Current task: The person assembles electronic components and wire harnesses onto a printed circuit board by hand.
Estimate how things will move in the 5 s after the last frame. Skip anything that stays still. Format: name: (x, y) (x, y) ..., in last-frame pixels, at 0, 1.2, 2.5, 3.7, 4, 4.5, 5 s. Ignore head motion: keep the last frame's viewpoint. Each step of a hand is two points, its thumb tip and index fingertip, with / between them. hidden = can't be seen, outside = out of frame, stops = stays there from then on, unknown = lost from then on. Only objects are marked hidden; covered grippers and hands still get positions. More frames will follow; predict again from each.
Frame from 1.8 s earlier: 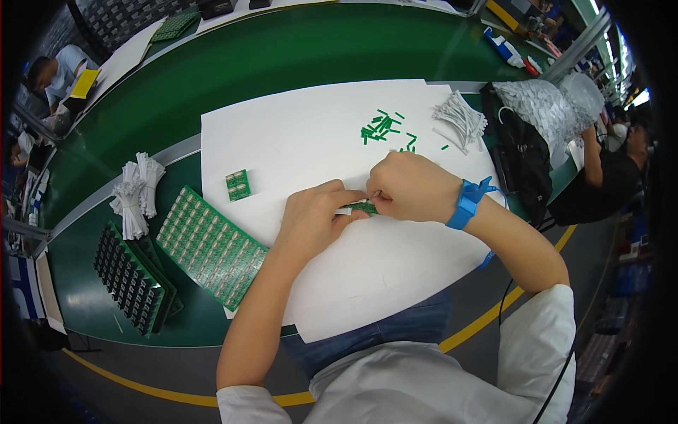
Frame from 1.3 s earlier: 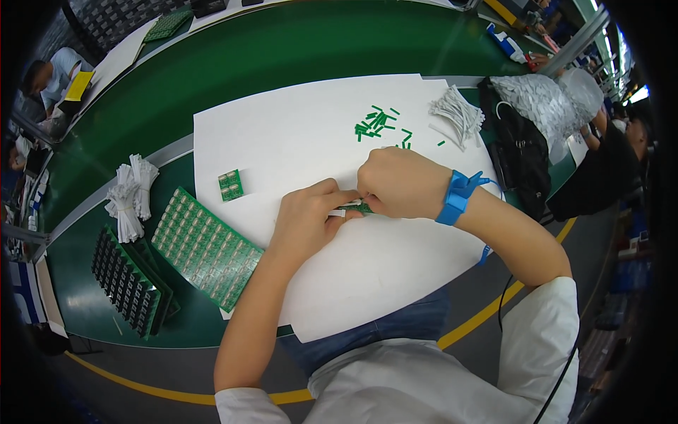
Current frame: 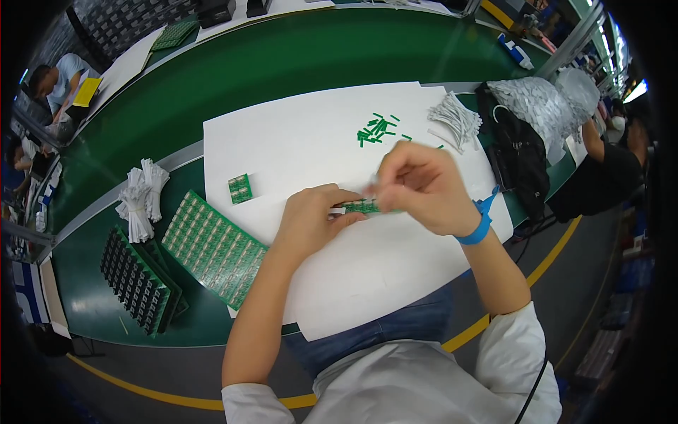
green circuit board strip with white ribbon cables: (368, 207) (369, 210) (358, 208) (385, 217) (383, 219) (382, 215) (371, 214)
right hand: (378, 188)/(384, 190) (372, 197)/(371, 194) (369, 206)/(373, 197) (375, 205)/(375, 201) (378, 205)/(377, 202) (379, 202)/(377, 199) (375, 207)/(378, 202)

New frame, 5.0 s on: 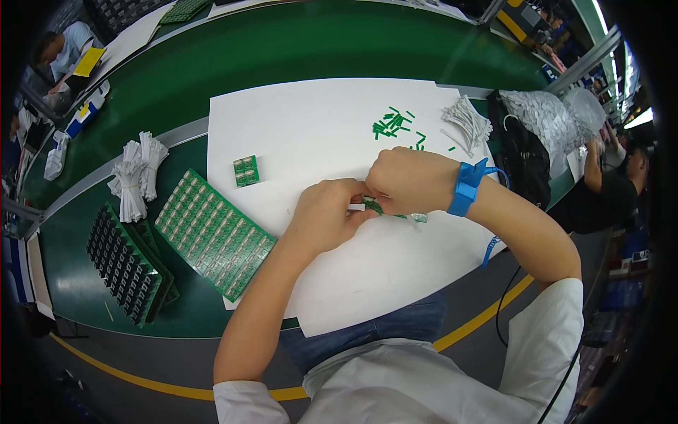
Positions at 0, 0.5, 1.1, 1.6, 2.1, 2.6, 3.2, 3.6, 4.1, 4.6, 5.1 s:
right hand: (385, 202)/(388, 197) (390, 203)/(392, 198) (384, 206)/(389, 200) (380, 199)/(383, 193) (381, 202)/(387, 200) (385, 198)/(387, 198) (387, 204)/(382, 198) (374, 211)/(367, 205) (400, 226)/(411, 216) (382, 160)/(377, 171) (380, 202)/(384, 197)

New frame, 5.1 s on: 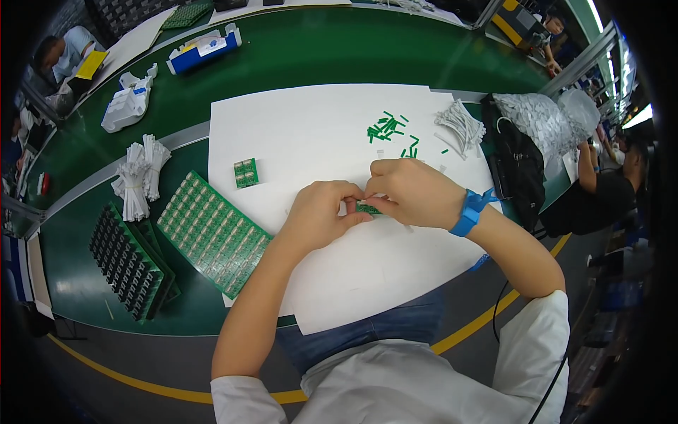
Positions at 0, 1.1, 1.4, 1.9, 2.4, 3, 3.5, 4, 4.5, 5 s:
green circuit board strip with white ribbon cables: (370, 209) (364, 210) hidden hidden hidden hidden (372, 211) (376, 209) (380, 211) (329, 172)
left hand: (367, 220)/(360, 206) (365, 221)/(354, 210) (363, 219)/(352, 210) (359, 217)/(352, 208) (366, 220)/(355, 211) (361, 217)/(353, 209) (365, 223)/(356, 209) (355, 212)/(350, 189) (362, 214)/(353, 193) (342, 179)/(339, 169)
right hand: (374, 203)/(378, 198) (373, 201)/(370, 194) (370, 202)/(365, 200) (374, 203)/(369, 199) (375, 202)/(373, 201) (372, 204)/(369, 201) (389, 201)/(371, 181) (393, 224)/(405, 192) (395, 224)/(399, 207) (359, 145)/(356, 162)

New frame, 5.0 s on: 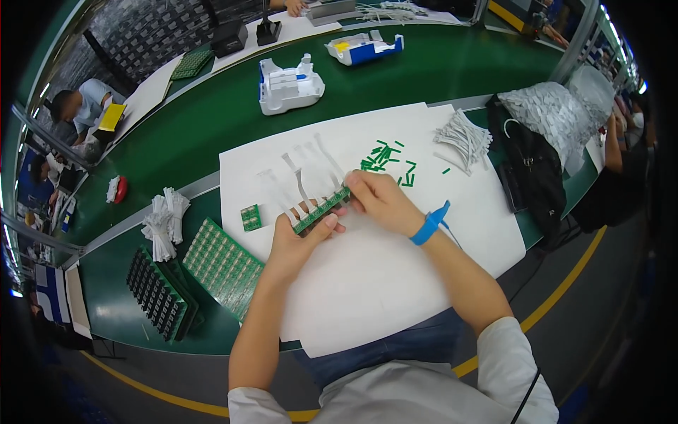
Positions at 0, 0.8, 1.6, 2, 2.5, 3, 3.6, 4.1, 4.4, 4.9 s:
green circuit board strip with white ribbon cables: (322, 210) (334, 220) (345, 220) (339, 222) (336, 227) (333, 224) (329, 224) (332, 227) (334, 224) (338, 224)
small green circuit board with one white ribbon cable: hidden hidden hidden hidden hidden hidden (357, 185) (362, 250) stops
left hand: (333, 215)/(334, 205) (312, 215)/(336, 215) (340, 219)/(350, 233) (331, 219)/(340, 219) (342, 229)/(339, 222) (342, 222)/(340, 223) (332, 221)/(330, 215) (342, 222)/(340, 222) (339, 220)/(335, 222) (341, 224)/(343, 224)
right hand: (347, 181)/(349, 196) (362, 199)/(373, 218) (361, 198)/(355, 205) (355, 197)/(353, 206) (353, 203)/(356, 217) (348, 209)/(356, 209) (360, 195)/(355, 189) (349, 215)/(360, 224) (353, 209)/(367, 224) (355, 202)/(353, 232)

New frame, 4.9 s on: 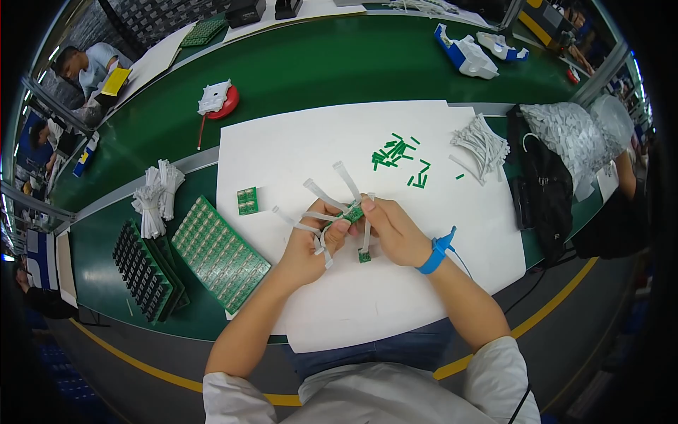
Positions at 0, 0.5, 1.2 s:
left hand: (347, 220)/(349, 220) (347, 220)/(346, 216) (345, 218)/(343, 233)
right hand: (365, 198)/(358, 229) (363, 204)/(367, 218) (362, 199)/(352, 218)

